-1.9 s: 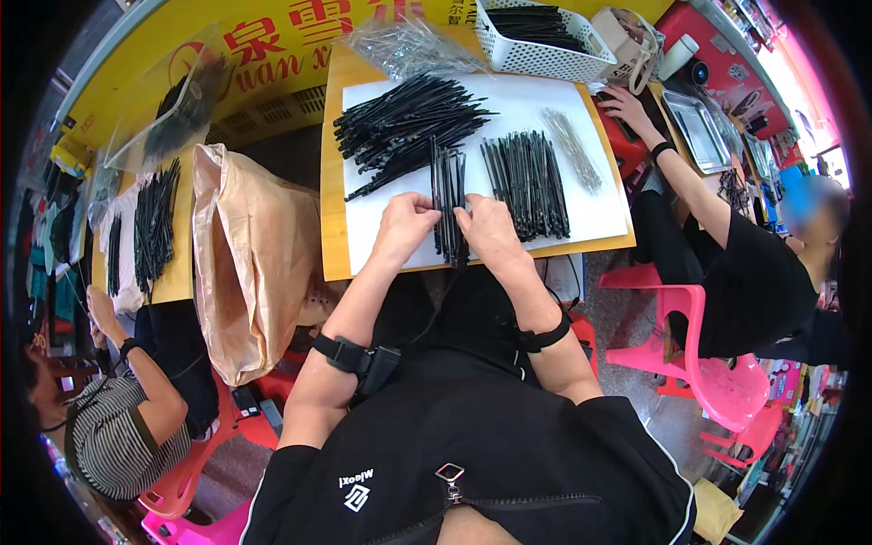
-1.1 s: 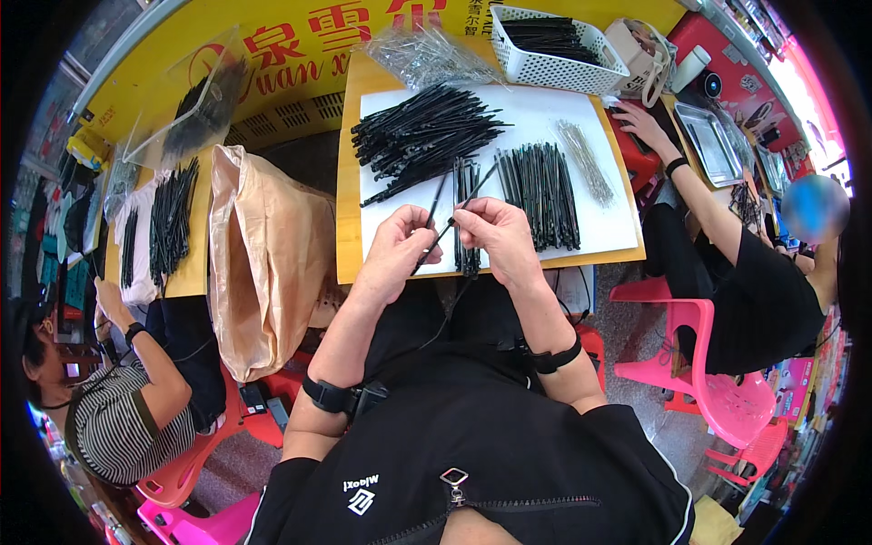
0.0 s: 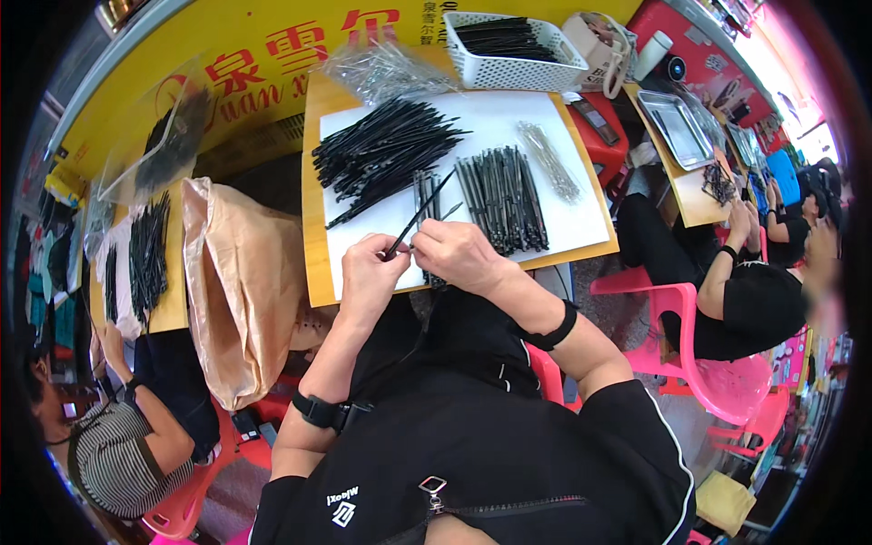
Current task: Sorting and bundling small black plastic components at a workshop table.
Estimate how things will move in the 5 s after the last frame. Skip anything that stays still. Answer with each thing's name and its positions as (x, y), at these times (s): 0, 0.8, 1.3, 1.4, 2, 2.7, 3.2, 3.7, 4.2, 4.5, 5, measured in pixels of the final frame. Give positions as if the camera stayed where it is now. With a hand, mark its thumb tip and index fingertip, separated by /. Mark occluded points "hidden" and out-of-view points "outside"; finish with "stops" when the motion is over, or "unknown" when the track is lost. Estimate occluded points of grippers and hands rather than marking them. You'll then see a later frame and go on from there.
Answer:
black hinged rib with wire: (413, 228) (417, 237) (413, 236) (416, 235) (439, 229) (438, 226) (442, 227) (448, 231) (443, 228) (438, 222) (432, 234)
left hand: (403, 251)/(401, 248) (395, 223)/(405, 215) (390, 220)/(400, 209) (389, 221)/(401, 210) (400, 223)/(417, 213) (407, 234)/(426, 215) (409, 235)/(428, 219) (413, 241)/(431, 224) (412, 240)/(425, 220) (419, 250)/(421, 241) (415, 236)/(415, 242)
right hand: (425, 246)/(430, 249) (446, 225)/(441, 218) (457, 237)/(460, 229) (488, 205)/(485, 201) (484, 202)/(479, 200) (446, 214)/(438, 213) (445, 215)/(439, 217) (445, 218)/(438, 219) (458, 210)/(452, 205) (447, 221)/(439, 209) (447, 219)/(438, 218)

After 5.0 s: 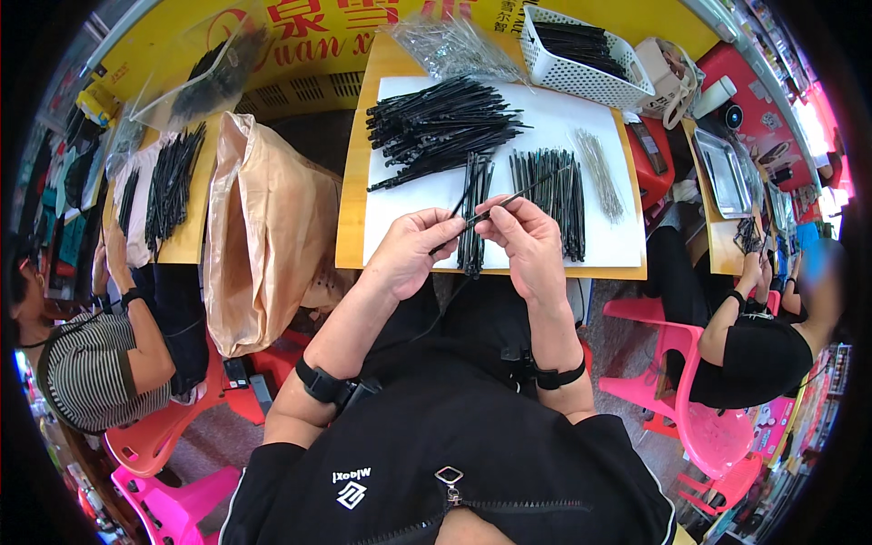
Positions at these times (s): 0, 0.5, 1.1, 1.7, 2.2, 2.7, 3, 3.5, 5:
black hinged rib with wire: (477, 219) (476, 217) (480, 218) (499, 205) hidden hidden hidden hidden hidden
left hand: (459, 217)/(458, 223) (462, 224)/(452, 227) (466, 224)/(451, 230) (467, 228)/(478, 238) (471, 237)/(448, 237) (450, 235)/(444, 239) (448, 241)/(449, 244) (459, 224)/(456, 219) (448, 236)/(443, 231)
right hand: (497, 207)/(487, 204) (495, 208)/(484, 203) (491, 207)/(484, 200) (500, 199)/(493, 191) (508, 195)/(520, 193) (480, 216)/(482, 213) (467, 212)/(462, 217) (479, 205)/(470, 205) (471, 233)/(474, 227)

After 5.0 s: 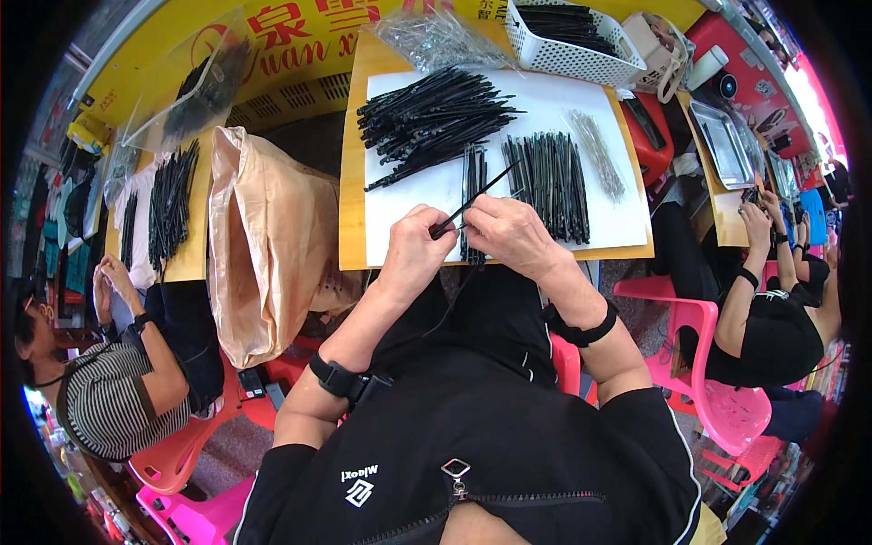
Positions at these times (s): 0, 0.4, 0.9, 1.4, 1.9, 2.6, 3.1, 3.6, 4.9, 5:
black hinged rib with wire: (462, 210) (464, 214) (444, 212) (464, 218) (466, 210) (489, 210) (494, 217) (497, 215) (476, 215) (477, 213)
left hand: (450, 230)/(445, 225) (451, 235)/(447, 228) (449, 219)/(443, 220) (440, 206)/(451, 204) (441, 197)/(454, 192) (458, 209)/(477, 203) (460, 212)/(479, 210) (461, 215)/(483, 209) (459, 213)/(457, 220) (459, 213)/(454, 221)
right hand: (473, 225)/(475, 219) (475, 229)/(481, 228) (472, 220)/(478, 221) (487, 204)/(485, 199) (488, 240)/(490, 236) (502, 192)/(498, 195) (499, 191)/(494, 196) (496, 194)/(492, 196) (506, 197)/(499, 192) (504, 197)/(497, 192)

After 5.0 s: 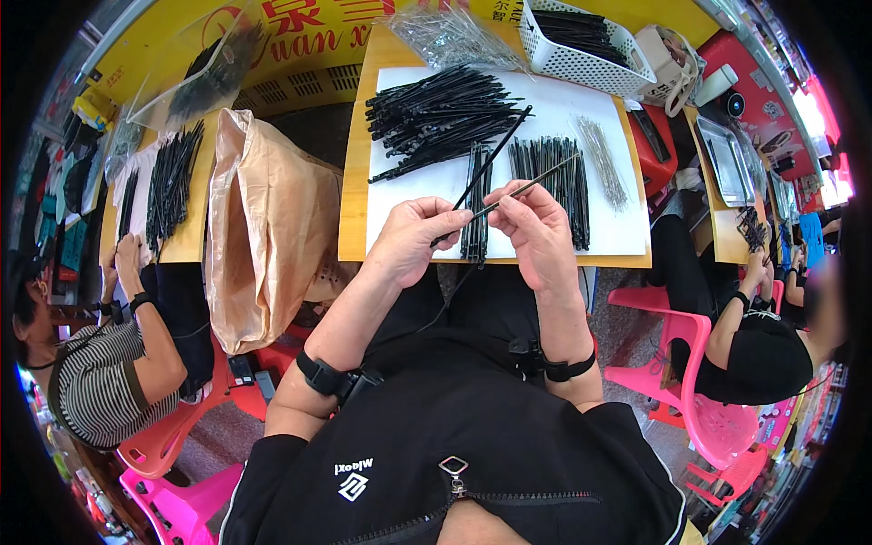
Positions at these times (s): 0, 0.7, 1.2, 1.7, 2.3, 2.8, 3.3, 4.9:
black hinged rib with wire: (481, 211) (482, 209) (540, 165) hidden hidden hidden hidden hidden
black hinged rib with wire: hidden (469, 202) (469, 202) (465, 201) (451, 211) (461, 202) (456, 202) (450, 208)
left hand: (463, 210)/(457, 218) (467, 209)/(465, 222) (463, 228)/(459, 226) (462, 223)/(452, 226) (440, 229)/(436, 230) (449, 221)/(448, 216) (441, 221)/(434, 216) (433, 193)/(443, 190)
right hand: (509, 197)/(503, 192) (498, 201)/(498, 185) (529, 168)/(537, 166) (509, 191)/(521, 192) (468, 217)/(466, 218) (465, 206)/(462, 207) (466, 212)/(467, 202) (475, 224)/(477, 217)

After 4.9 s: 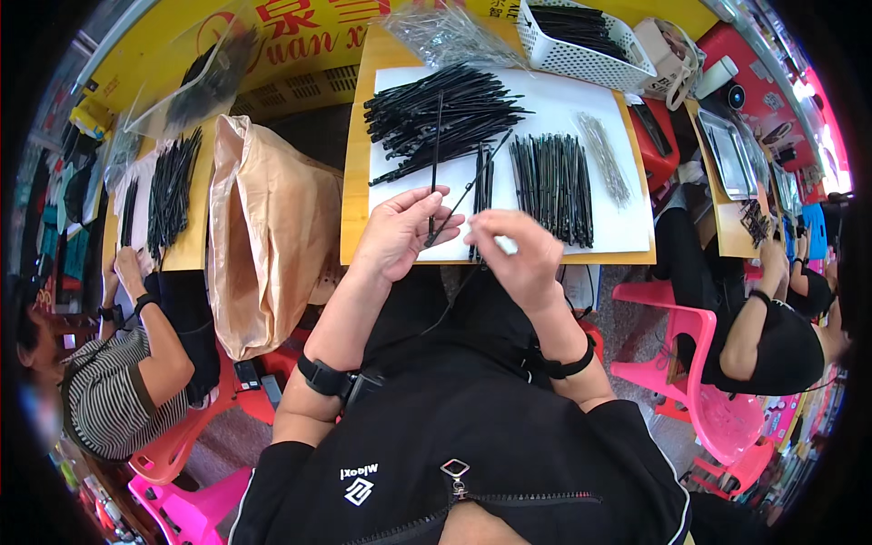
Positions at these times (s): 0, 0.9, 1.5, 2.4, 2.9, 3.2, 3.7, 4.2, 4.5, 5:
black hinged rib with wire: (452, 210) (475, 207) (484, 204) (496, 211) (501, 215) (506, 220) (487, 224) (481, 217) stops
left hand: (435, 195)/(444, 191) (446, 191)/(463, 183) (452, 199)/(471, 192) (455, 206)/(476, 195) (460, 208)/(480, 195) (458, 210)/(478, 194) (461, 220)/(463, 210) (462, 226)/(464, 222) (468, 224)/(466, 226) (471, 221)/(461, 232)
right hand: (478, 226)/(479, 218) (523, 191)/(523, 195) (498, 192)/(499, 198) (505, 189)/(503, 192) (497, 190)/(495, 193) (495, 189)/(497, 195) (504, 195)/(499, 184) (504, 203)/(495, 192) (502, 204)/(495, 194) (491, 203)/(486, 192)

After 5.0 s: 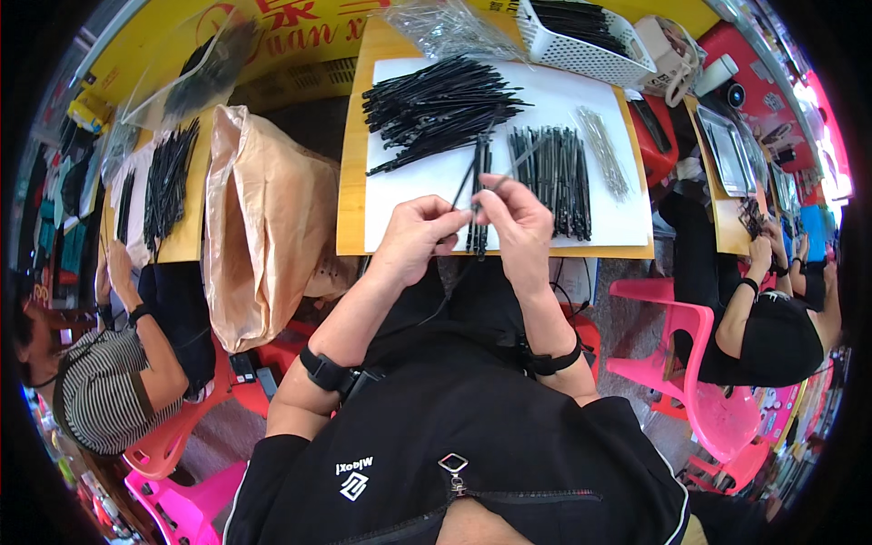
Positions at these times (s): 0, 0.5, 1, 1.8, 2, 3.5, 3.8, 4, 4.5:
black hinged rib with wire: (476, 202) (540, 153) hidden hidden hidden hidden hidden hidden hidden
black hinged rib with wire: (473, 195) (473, 195) (462, 193) (459, 189) (460, 183) (444, 189) stops
left hand: (465, 211)/(456, 223) (463, 221)/(457, 227) (463, 210)/(456, 221) (438, 216)/(435, 211) (435, 213)/(429, 209) (427, 212)/(424, 205) (430, 219)/(427, 210) (432, 220)/(428, 213) (441, 206)/(434, 203)
right hand: (486, 193)/(481, 183) (535, 153)/(537, 155) (516, 170)/(525, 169) (456, 206)/(455, 206) (458, 209)/(461, 196) (450, 207)/(452, 201) (451, 208)/(456, 208) (450, 211)/(454, 209) (456, 197)/(457, 200)

